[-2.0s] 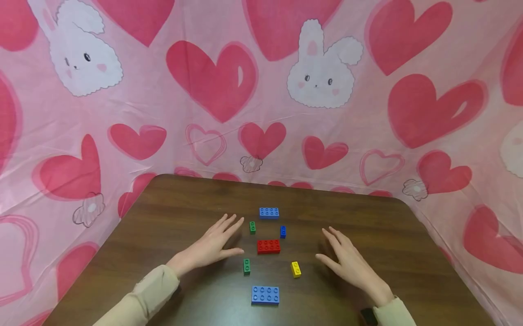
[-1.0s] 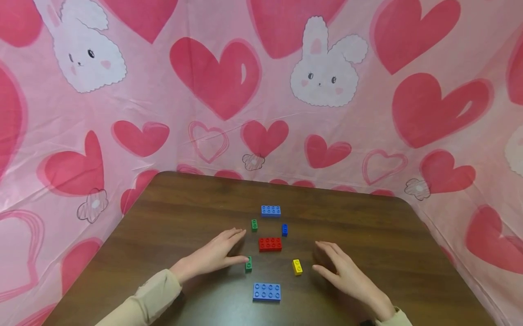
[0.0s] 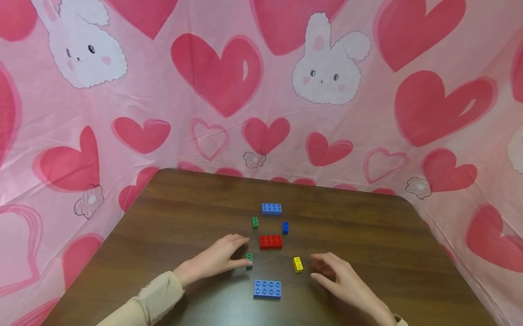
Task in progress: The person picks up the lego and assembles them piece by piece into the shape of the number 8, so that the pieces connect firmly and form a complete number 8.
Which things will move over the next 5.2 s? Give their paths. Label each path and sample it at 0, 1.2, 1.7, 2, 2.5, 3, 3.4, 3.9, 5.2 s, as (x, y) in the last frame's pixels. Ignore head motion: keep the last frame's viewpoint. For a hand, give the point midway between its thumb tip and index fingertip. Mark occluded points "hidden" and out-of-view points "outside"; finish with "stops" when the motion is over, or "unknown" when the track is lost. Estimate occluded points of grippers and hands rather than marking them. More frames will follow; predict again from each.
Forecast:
small green lego brick: (249, 260) (249, 260) (249, 260) (249, 260) (249, 260) (249, 260) (249, 260) (250, 260) (256, 270)
left hand: (250, 255) (251, 264) (251, 264) (252, 265) (251, 266) (250, 265) (250, 264) (250, 264) (257, 274)
right hand: (311, 270) (299, 285) (293, 288) (290, 290) (282, 291) (279, 294) stops

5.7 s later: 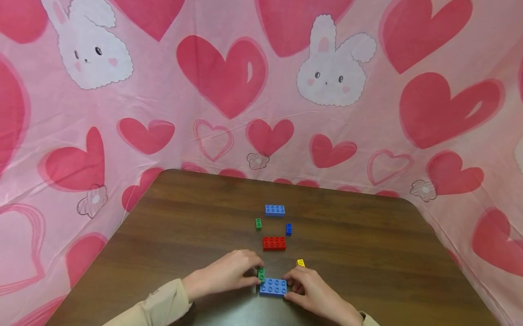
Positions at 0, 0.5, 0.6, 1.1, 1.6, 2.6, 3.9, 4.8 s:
right hand: (283, 293) (283, 292) (283, 292) (283, 292) (283, 291) (283, 292) (282, 291) (294, 274)

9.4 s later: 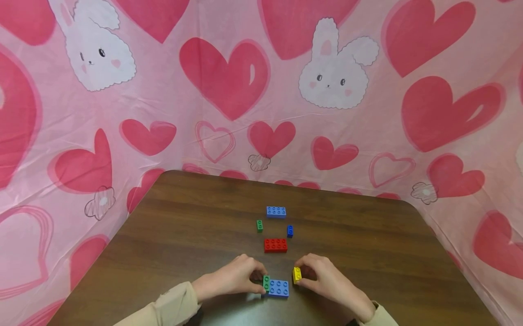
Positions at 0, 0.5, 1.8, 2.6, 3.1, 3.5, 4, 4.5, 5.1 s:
small yellow lego brick: (297, 274) (295, 277) (290, 282) (288, 283) stops
right hand: (296, 279) (293, 282) (288, 287) (285, 290) stops

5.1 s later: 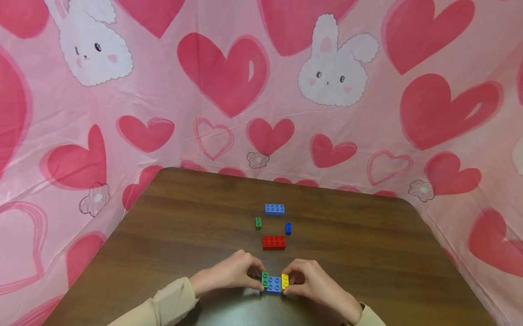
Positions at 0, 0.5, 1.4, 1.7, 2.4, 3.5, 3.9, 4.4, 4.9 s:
left hand: (265, 287) (261, 265) (266, 246) (267, 245) (269, 246) (267, 244) (268, 244) (268, 246) (268, 250)

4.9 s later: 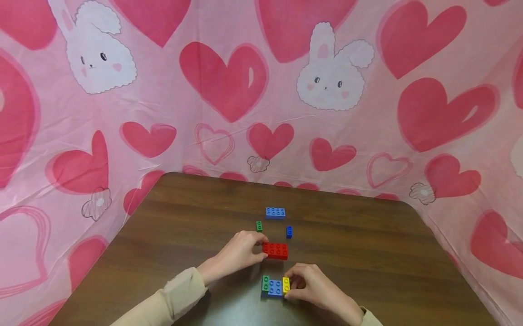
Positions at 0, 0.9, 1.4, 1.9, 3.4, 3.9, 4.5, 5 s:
large red lego brick: (275, 251) (275, 258) (276, 261) (278, 264) (278, 276) stops
left hand: (268, 253) (267, 260) (269, 263) (271, 265) (270, 281) (270, 284) stops
right hand: (284, 293) (284, 291) (291, 274) (287, 272) (286, 283) stops

